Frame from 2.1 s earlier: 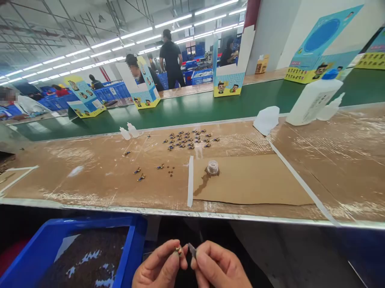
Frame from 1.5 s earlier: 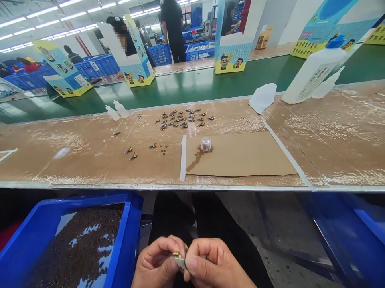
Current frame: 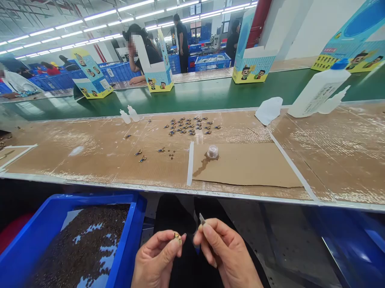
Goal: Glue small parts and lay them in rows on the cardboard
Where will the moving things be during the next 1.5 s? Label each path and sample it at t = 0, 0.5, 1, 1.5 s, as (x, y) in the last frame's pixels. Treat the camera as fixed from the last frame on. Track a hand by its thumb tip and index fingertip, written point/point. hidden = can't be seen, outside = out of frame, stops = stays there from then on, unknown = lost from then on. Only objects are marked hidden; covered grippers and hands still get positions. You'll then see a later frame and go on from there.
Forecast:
small metal trimming blade: (202, 220) (195, 228) (185, 255) (184, 260)
small brown and gold part: (177, 236) (176, 236) (181, 247) (181, 253)
left hand: (179, 240)/(175, 235) (178, 238)/(175, 235) (184, 251)/(181, 246) (187, 256)/(181, 254)
right hand: (206, 224)/(199, 236) (196, 235)/(191, 246) (193, 250)/(190, 271) (191, 256)/(192, 280)

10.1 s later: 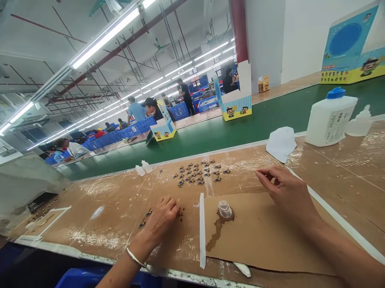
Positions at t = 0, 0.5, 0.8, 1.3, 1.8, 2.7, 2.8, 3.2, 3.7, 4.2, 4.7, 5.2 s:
left hand: (178, 209)/(179, 213) (178, 208)/(181, 210) (179, 209)/(181, 213) (178, 228)/(182, 233) (181, 237)/(185, 244) (178, 244)/(186, 241) (179, 244)/(186, 241) (179, 245)/(188, 241) (180, 247)/(188, 243) (179, 244)/(188, 238) (168, 208)/(173, 206) (175, 207)/(174, 205)

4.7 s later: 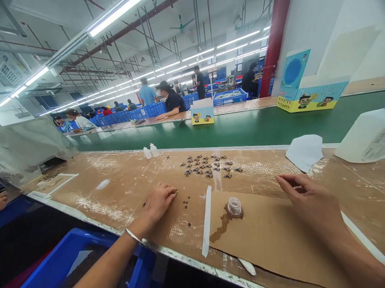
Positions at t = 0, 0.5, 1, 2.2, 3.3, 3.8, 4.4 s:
small brown and gold part: (176, 192) (181, 192) (229, 194) (243, 201) (194, 224) (191, 223) (194, 221)
left hand: (173, 193)/(178, 192) (182, 193)/(181, 192) (228, 196)/(228, 198) (238, 195)/(240, 202) (193, 222)/(186, 225) stops
right hand: (278, 181)/(279, 181) (280, 176)/(278, 179) (278, 174)/(280, 179) (284, 173)/(285, 177) (294, 178)/(286, 180) (266, 173)/(262, 177) (271, 173)/(262, 175)

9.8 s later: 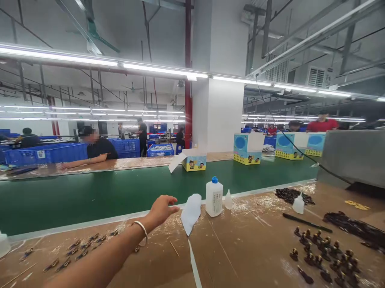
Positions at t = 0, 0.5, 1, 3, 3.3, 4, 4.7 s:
large white glue bottle with blue cap: (214, 198) (219, 196) (225, 193) hidden hidden outside outside

